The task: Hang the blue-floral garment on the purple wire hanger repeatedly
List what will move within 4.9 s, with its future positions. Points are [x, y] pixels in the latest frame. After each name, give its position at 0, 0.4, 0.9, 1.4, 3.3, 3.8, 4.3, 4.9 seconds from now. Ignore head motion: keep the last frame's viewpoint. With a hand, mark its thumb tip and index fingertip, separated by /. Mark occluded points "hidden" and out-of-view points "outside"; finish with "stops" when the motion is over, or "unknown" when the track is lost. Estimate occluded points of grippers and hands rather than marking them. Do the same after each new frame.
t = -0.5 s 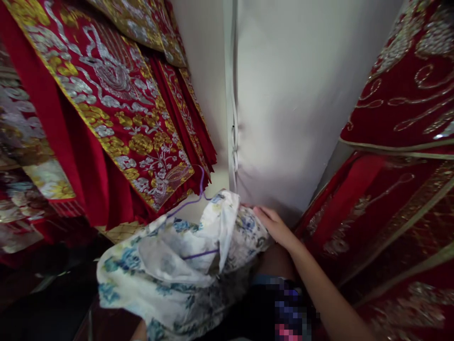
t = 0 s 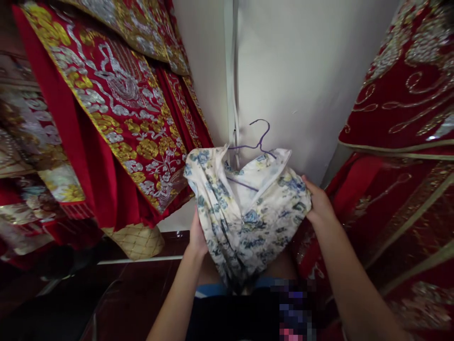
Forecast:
white garment with blue flowers: [248, 220] [237, 220] [235, 216] [240, 215] [255, 222] [251, 267] [246, 234] [244, 230]
purple wire hanger: [254, 166] [239, 174] [243, 173] [242, 171] [238, 170] [242, 168] stops
right hand: [296, 176]/[291, 183] [287, 176]/[284, 182] [247, 233]/[251, 246] [246, 243]/[246, 255] [269, 229]/[272, 242] [249, 237]/[240, 245] [253, 188]/[256, 193] [267, 192]/[269, 197]

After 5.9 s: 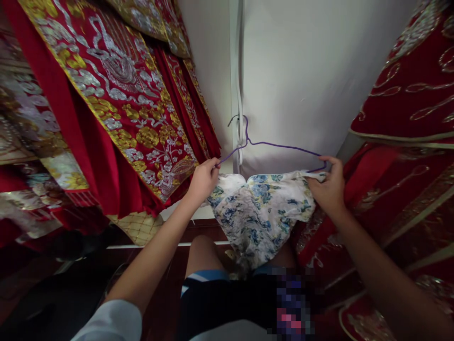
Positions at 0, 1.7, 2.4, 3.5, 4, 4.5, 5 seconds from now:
white garment with blue flowers: [257, 212] [254, 198] hidden [230, 211] [232, 212] [237, 207] [239, 205]
purple wire hanger: [255, 159] [254, 153] hidden [239, 164] [240, 155] stops
left hand: [215, 170]/[222, 171] [195, 170]/[193, 164] unknown

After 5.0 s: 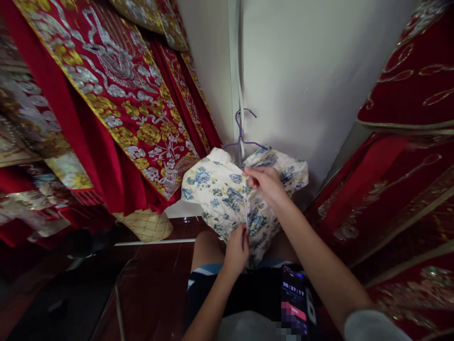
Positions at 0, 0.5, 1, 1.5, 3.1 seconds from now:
white garment with blue flowers: [243, 201] [246, 201] [245, 201] [242, 194] [262, 254]
left hand: [247, 233]/[251, 232] [243, 197]/[246, 195] [240, 154]/[240, 157] [190, 191]/[189, 200] [230, 254]/[228, 243]
right hand: [245, 167]/[245, 175] [248, 157]/[247, 167] [244, 170]/[247, 178] [243, 205]/[245, 212] [280, 241]/[271, 227]

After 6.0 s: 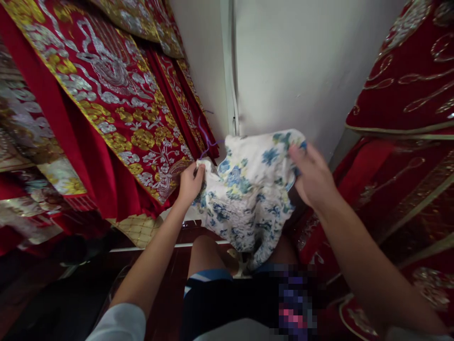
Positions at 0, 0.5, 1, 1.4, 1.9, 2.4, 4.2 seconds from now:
white garment with blue flowers: [250, 194] [186, 267] [242, 203] [244, 206] [223, 201] [236, 201] [249, 197]
purple wire hanger: [214, 153] [189, 222] [250, 151] [240, 160] [239, 151] [239, 161] [239, 160]
left hand: [204, 165]/[203, 174] [214, 187]/[218, 195] [191, 188]/[206, 186] [214, 216]/[212, 210] [228, 226]/[221, 214] [244, 232]/[243, 225] unknown
right hand: [295, 144]/[286, 141] [251, 196]/[245, 198] [319, 161]/[314, 166] [303, 175]/[301, 175] [236, 209]/[240, 221] [243, 226]/[244, 239] [248, 216]/[250, 227]

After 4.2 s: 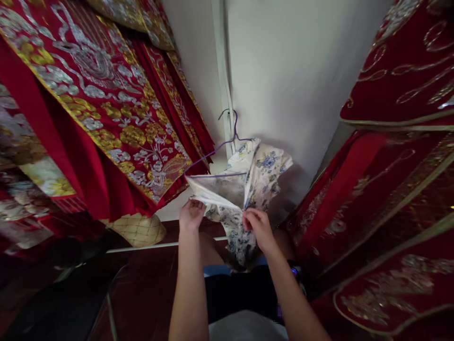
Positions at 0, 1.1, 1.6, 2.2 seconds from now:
white garment with blue flowers: [245, 192] [247, 233] [228, 214] [237, 209]
right hand: [244, 211]/[246, 223] [248, 218]/[245, 210] [243, 169]/[242, 171] [261, 172]/[265, 177]

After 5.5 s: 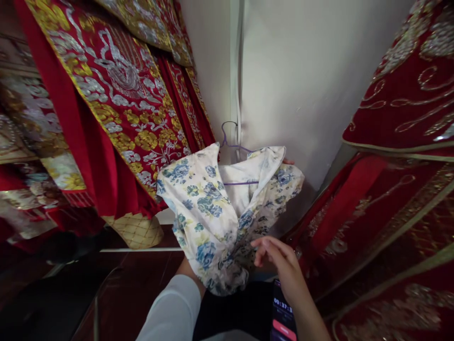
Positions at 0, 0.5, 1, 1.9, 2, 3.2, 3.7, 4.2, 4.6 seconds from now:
white garment with blue flowers: hidden hidden [228, 212] [242, 209] [241, 207] [241, 207] [229, 204] [245, 207] [252, 221]
purple wire hanger: hidden hidden [239, 167] [238, 170] [238, 170] [238, 170] [238, 170] [234, 169] [226, 165]
right hand: [262, 239]/[252, 247] [260, 240]/[250, 248] [256, 233]/[253, 235] [243, 240]/[246, 251] [242, 236]/[245, 247] [246, 173]/[248, 180] [242, 200]/[246, 206] [246, 225]/[249, 232] [252, 246]/[255, 245]

